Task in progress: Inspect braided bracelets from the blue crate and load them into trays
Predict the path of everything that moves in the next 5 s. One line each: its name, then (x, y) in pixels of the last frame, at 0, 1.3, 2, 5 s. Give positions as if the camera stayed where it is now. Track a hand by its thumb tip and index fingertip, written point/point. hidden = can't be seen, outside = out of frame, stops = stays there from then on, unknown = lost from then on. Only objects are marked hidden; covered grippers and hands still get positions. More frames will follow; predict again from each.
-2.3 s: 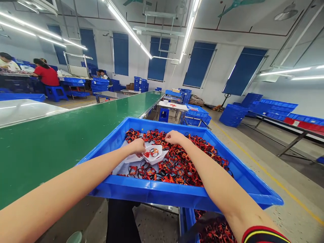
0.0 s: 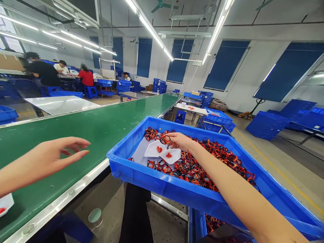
red and black braided bracelet: (165, 139) (164, 138) (19, 197) (19, 197)
left hand: (87, 154)/(88, 147) (160, 139)/(159, 140) (163, 147)/(160, 148) unknown
right hand: (164, 138)/(163, 138) (166, 139)/(166, 143) (174, 149)/(174, 147) (160, 141)/(157, 144)

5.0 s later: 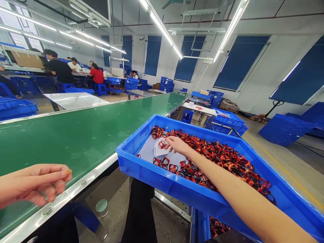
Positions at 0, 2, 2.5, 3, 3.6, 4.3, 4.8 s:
red and black braided bracelet: hidden (166, 158) (170, 132) (167, 134) (165, 137) (163, 139) (163, 141)
right hand: (167, 139)/(164, 142) (172, 163)/(169, 162) (169, 132)/(171, 138) (168, 135)/(168, 139) (166, 138)/(167, 142) (164, 136)/(167, 143) (164, 136)/(166, 144)

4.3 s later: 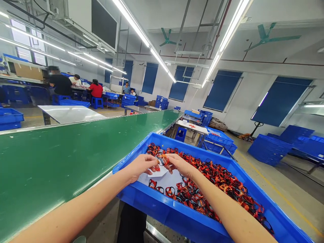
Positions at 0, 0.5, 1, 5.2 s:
white plastic tray with red bits: (158, 171) (158, 171) (158, 171) outside
red and black braided bracelet: (163, 160) (163, 162) (157, 157) (151, 194)
left hand: (161, 162)/(160, 165) (160, 160)/(159, 166) (156, 155)/(157, 153) outside
right hand: (164, 157)/(166, 164) (163, 157)/(165, 165) (159, 160)/(155, 159) (155, 189)/(148, 195)

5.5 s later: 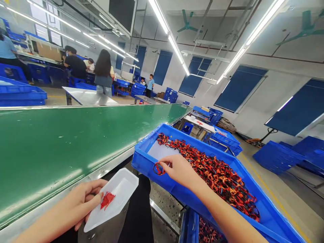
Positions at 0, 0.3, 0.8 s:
white plastic tray with red bits: (111, 198) (113, 201) (93, 206)
red and black braided bracelet: (159, 169) (140, 175) (96, 199)
left hand: (113, 193)/(115, 190) (108, 197)/(114, 194) (81, 208)/(92, 207)
right hand: (161, 164)/(157, 168) (143, 169)/(139, 173) (136, 178)/(134, 179)

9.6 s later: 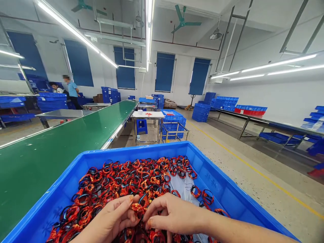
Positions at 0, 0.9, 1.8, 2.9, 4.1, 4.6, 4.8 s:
red and black braided bracelet: (139, 210) (142, 210) (144, 217) (144, 212) (136, 215) (144, 202) hidden
left hand: (133, 197)/(140, 202) (135, 202)/(142, 204) (139, 209)/(146, 201) (138, 213)/(144, 205) (134, 203)/(135, 218) unknown
right hand: (152, 225)/(143, 227) (148, 209)/(151, 219) (149, 205)/(145, 224) (150, 204)/(157, 211) (144, 212)/(141, 205) (148, 216)/(144, 215) unknown

